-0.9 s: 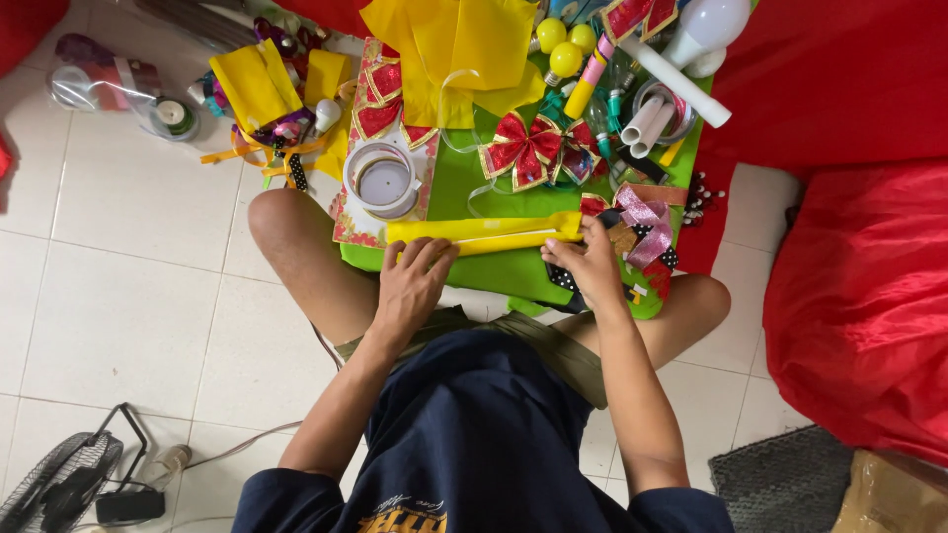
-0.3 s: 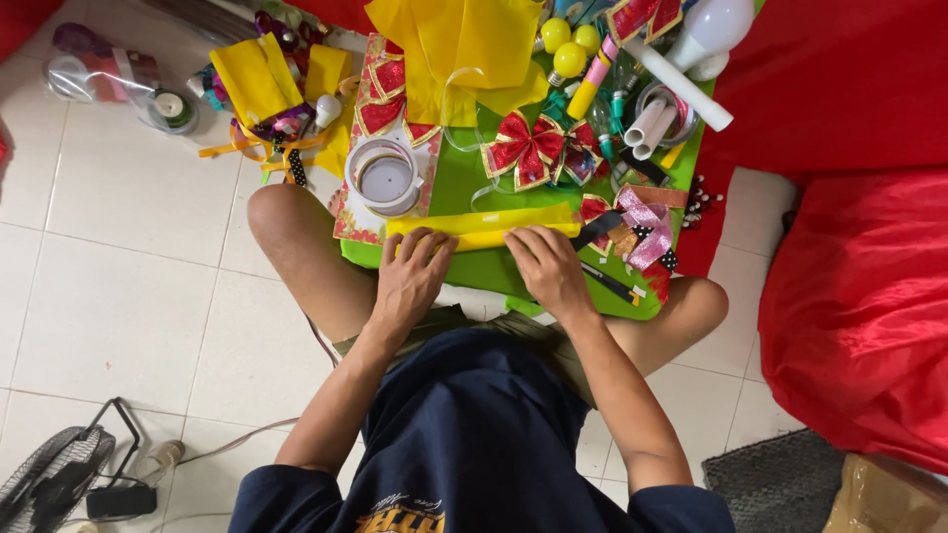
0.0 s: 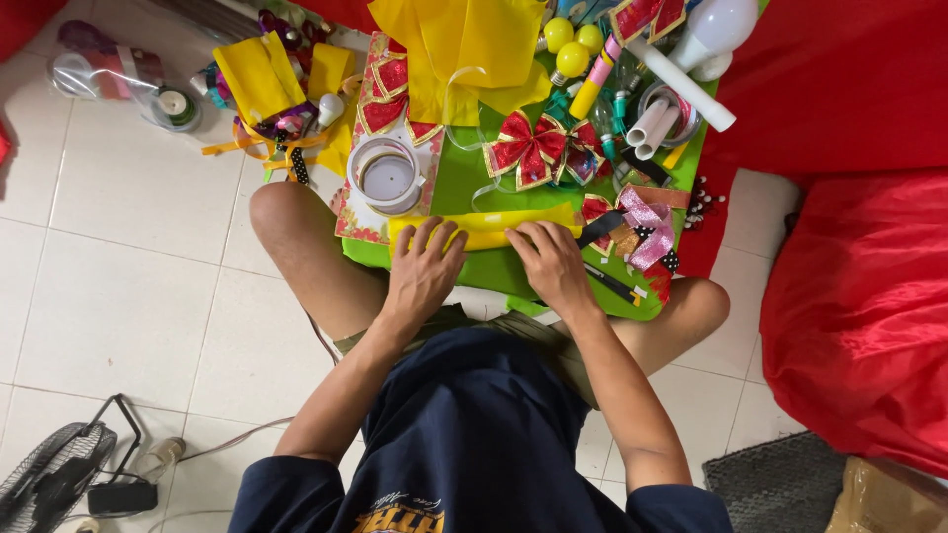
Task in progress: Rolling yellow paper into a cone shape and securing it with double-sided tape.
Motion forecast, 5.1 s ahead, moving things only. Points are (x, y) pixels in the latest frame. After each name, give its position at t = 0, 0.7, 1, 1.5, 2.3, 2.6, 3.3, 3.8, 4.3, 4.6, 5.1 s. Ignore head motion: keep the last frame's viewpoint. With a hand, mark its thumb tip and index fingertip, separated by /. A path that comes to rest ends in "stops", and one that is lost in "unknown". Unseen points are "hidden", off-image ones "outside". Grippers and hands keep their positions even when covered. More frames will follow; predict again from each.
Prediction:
left hand: (461, 244)/(462, 237) (467, 244)/(481, 241) (466, 243)/(483, 238) (469, 241)/(479, 238) (472, 238)/(478, 241) (476, 238)/(481, 241) (475, 234)/(486, 223) (473, 236)/(486, 228) (474, 234)/(487, 234) stops
right hand: (526, 242)/(508, 232) (516, 225)/(502, 204) (507, 222)/(499, 209) (509, 229)/(506, 220) (518, 234)/(504, 229) (517, 241)/(503, 228) (515, 242)/(504, 219) (521, 243)/(505, 218) (519, 238)/(504, 231) stops

